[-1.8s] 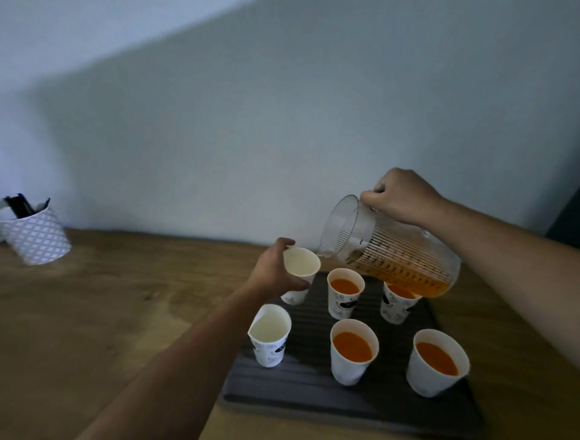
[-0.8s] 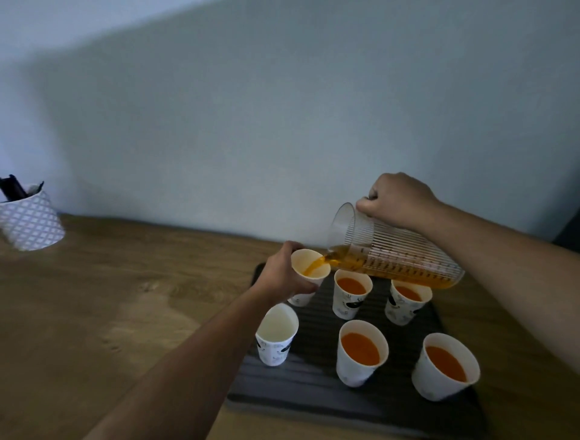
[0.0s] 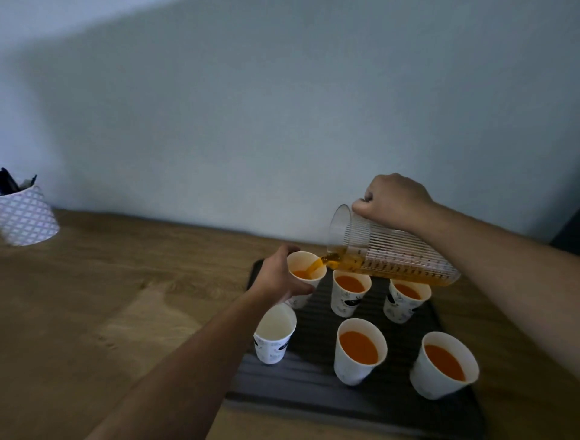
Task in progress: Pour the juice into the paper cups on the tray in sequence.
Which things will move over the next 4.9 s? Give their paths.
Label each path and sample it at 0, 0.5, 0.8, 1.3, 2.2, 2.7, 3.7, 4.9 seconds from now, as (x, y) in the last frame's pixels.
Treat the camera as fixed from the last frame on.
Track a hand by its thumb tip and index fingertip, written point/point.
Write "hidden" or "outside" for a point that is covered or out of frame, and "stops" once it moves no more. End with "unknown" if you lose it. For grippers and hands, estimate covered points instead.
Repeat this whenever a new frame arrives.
clear measuring pitcher: (391, 249) (389, 248) (387, 248) (385, 245) (394, 251) (376, 266) (351, 293) (344, 289)
white printed paper cup: (304, 279) (304, 279) (303, 278) (302, 272) (294, 279) stops
left hand: (315, 290)/(298, 248) (315, 289)/(297, 248) (315, 288)/(296, 248) (316, 278)/(296, 243) (304, 288)/(286, 249) (290, 309)/(265, 270) (281, 353)/(266, 307) (281, 351)/(262, 303)
right hand: (353, 201)/(375, 216) (352, 201)/(374, 216) (353, 200)/(374, 215) (364, 187)/(386, 201) (380, 197)/(403, 213) (342, 213)/(369, 227) (300, 244)/(322, 256) (290, 244)/(312, 249)

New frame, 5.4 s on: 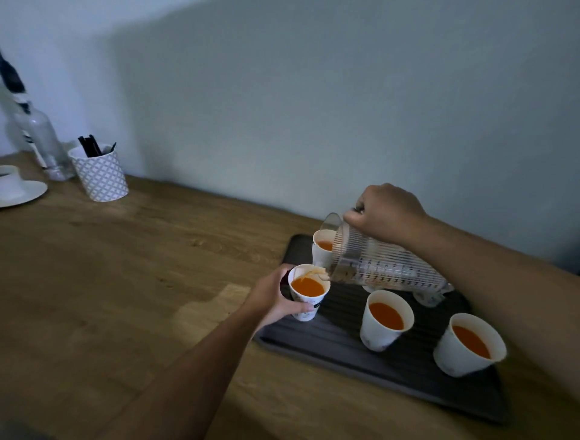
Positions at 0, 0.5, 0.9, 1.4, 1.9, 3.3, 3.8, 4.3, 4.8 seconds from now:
clear measuring pitcher: (384, 259) (403, 250) (487, 246) outside outside (537, 259) (534, 268) (549, 288) outside
white printed paper cup: (430, 290) (430, 290) (430, 290) (430, 290) (430, 290) (437, 281) stops
left hand: (313, 311)/(303, 274) (319, 292)/(293, 233) (378, 311)/(360, 247) (449, 339)/(437, 274) (464, 327)/(446, 268) (447, 285)/(437, 258) (445, 284)/(435, 258) (445, 284)/(434, 256) (491, 347)/(477, 284)
right hand: (343, 208)/(359, 221) (384, 186)/(408, 203) (483, 173)/(513, 197) (557, 228)/outside (569, 242)/outside (478, 215)/(504, 223) (496, 216)/(524, 233) outside/(576, 257) outside

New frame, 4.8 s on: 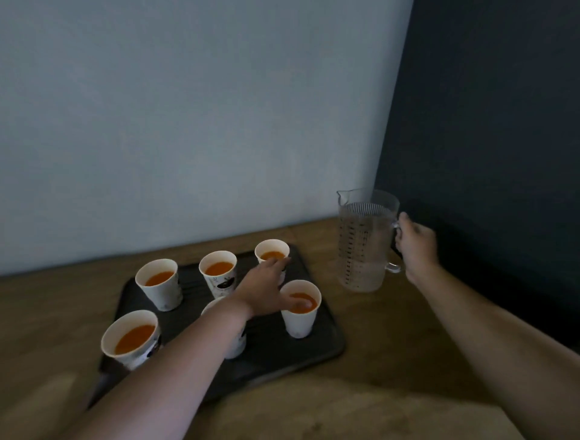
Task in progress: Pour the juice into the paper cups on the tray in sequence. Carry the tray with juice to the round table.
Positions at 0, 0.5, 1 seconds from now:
clear measuring pitcher: (365, 240) (368, 252) (375, 260)
left hand: (308, 301)/(291, 253) (321, 312)/(293, 270) (306, 315)/(270, 265)
right hand: (400, 214)/(392, 231) (400, 230)/(395, 247) (388, 227)/(385, 232)

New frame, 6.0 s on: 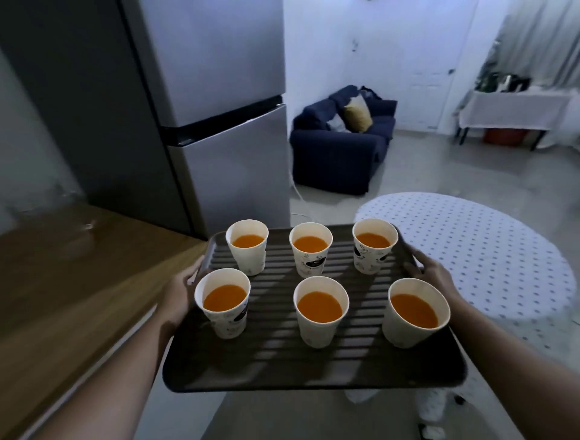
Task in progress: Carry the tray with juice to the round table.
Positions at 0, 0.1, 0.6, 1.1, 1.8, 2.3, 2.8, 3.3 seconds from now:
dark ribbed tray: (314, 301) (341, 291) (425, 266) (435, 243) (448, 238) (447, 241) (452, 229) (452, 229)
white printed paper cup: (248, 247) (277, 239) (376, 215) (407, 201) (426, 202) (426, 205) (429, 200) (429, 200)
white printed paper cup: (225, 303) (254, 292) (354, 251) (383, 224) (405, 222) (403, 224) (412, 213) (412, 213)
white printed paper cup: (372, 246) (402, 239) (490, 227) (495, 220) stops
white printed paper cup: (311, 249) (339, 242) (431, 224) (447, 212) (461, 213) (460, 216) (461, 211) (461, 211)
white printed paper cup: (320, 311) (346, 302) (431, 275) (437, 254) (454, 248) (451, 251) (453, 232) (453, 232)
white printed paper cup: (413, 313) (441, 306) (520, 289) (507, 275) (511, 264) (509, 268) (502, 248) (502, 248)
left hand: (207, 273)/(205, 254) (243, 257)/(242, 242) (353, 223)/(343, 213) (385, 203)/(379, 197) (405, 204)/(400, 198) (407, 207)/(400, 201) (392, 206)/(390, 203) (420, 261)/(415, 253)
right hand: (405, 263)/(404, 242) (433, 258)/(433, 239) (516, 253)/(520, 236) (517, 242)/(526, 234) (518, 240)/(525, 232) (512, 246)/(522, 237) (537, 242)/(540, 241) (439, 267)/(448, 265)

